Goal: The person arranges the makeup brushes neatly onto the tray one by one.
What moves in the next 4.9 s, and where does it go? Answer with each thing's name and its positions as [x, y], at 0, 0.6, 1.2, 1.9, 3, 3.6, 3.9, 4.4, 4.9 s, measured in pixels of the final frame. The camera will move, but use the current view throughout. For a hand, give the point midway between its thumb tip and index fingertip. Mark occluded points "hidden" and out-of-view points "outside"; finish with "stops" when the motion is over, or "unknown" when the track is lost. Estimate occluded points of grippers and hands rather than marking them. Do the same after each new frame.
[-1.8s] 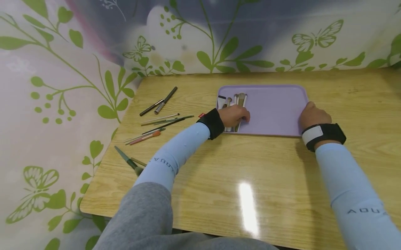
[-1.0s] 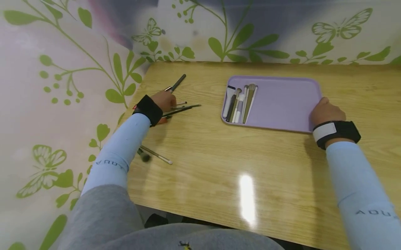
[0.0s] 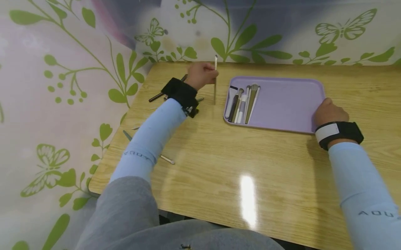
cream-handled slim brush: [217, 107] [259, 107] [251, 115] [253, 108] stops
orange makeup brush: [163, 125] [163, 125] [163, 125] [163, 125] [163, 125] [163, 125] [156, 132] [160, 127] [252, 83]

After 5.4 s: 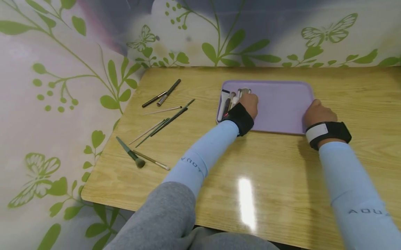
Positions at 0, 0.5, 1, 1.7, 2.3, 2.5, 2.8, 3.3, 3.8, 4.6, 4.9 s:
orange makeup brush: [244, 97] [248, 106] [248, 113] stops
thin white and silver brush: [146, 133] [146, 133] [146, 133] [155, 108] [247, 104] [250, 109] [257, 102] [252, 111] stops
left hand: [250, 108] [239, 109] [147, 122] [161, 117] [246, 101] [248, 107] [250, 108] [236, 103] [234, 107] [230, 108] [197, 105]

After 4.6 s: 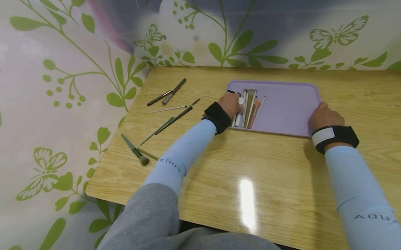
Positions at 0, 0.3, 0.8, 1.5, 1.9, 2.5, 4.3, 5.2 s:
dark green slim brush: [157, 131] [162, 127] [170, 121] [170, 121] [249, 85] [273, 104] [269, 107] [269, 107]
left hand: [236, 108] [203, 105] [168, 123] [180, 110] [246, 80] [265, 106] [241, 112] [181, 114]

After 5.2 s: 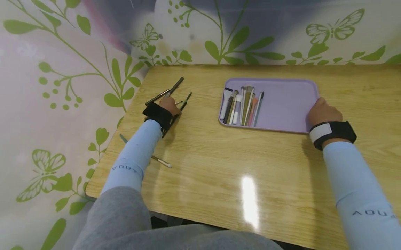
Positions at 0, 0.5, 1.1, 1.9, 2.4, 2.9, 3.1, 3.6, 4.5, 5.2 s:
light green fine-tipped brush: [184, 104] [182, 106] [209, 82] [270, 99] [261, 103] [261, 109] stops
thin black brush: [176, 117] [176, 117] [176, 117] [176, 117] [176, 117] [176, 117] [176, 118] [243, 84] [265, 93] [270, 102]
left hand: [180, 113] [181, 116] [208, 91] [262, 110] [258, 114] unknown

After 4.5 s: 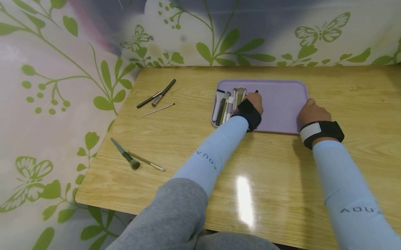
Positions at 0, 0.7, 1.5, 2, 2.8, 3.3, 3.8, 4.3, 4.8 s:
thin black brush: [256, 94] [258, 107] stops
thin white brush with dark tip: [157, 110] [171, 111] [180, 111] [208, 93] [272, 95] [267, 103] [261, 111] stops
thick gray brush: [164, 92] [164, 92] [164, 92] [164, 92] [164, 92] [164, 92] [164, 92] [163, 90] [166, 121]
left hand: [255, 107] [176, 101] [176, 108] [206, 100] [264, 107] [261, 110] unknown

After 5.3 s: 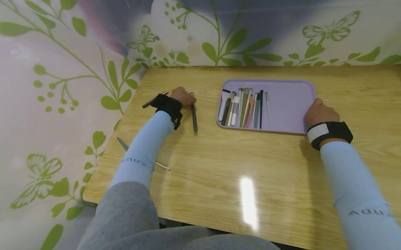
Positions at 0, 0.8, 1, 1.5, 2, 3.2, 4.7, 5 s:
thick gray brush: [194, 113] [277, 112] [277, 117] [270, 95] [266, 110] [266, 110] [266, 110] hidden
black and rose-gold brush: [154, 100] [154, 100] [154, 100] [154, 100] [154, 100] [219, 99] [252, 76] [291, 101]
left hand: [196, 101] [272, 100] [276, 105] [266, 107] [211, 96] [207, 100] [249, 87] [280, 105]

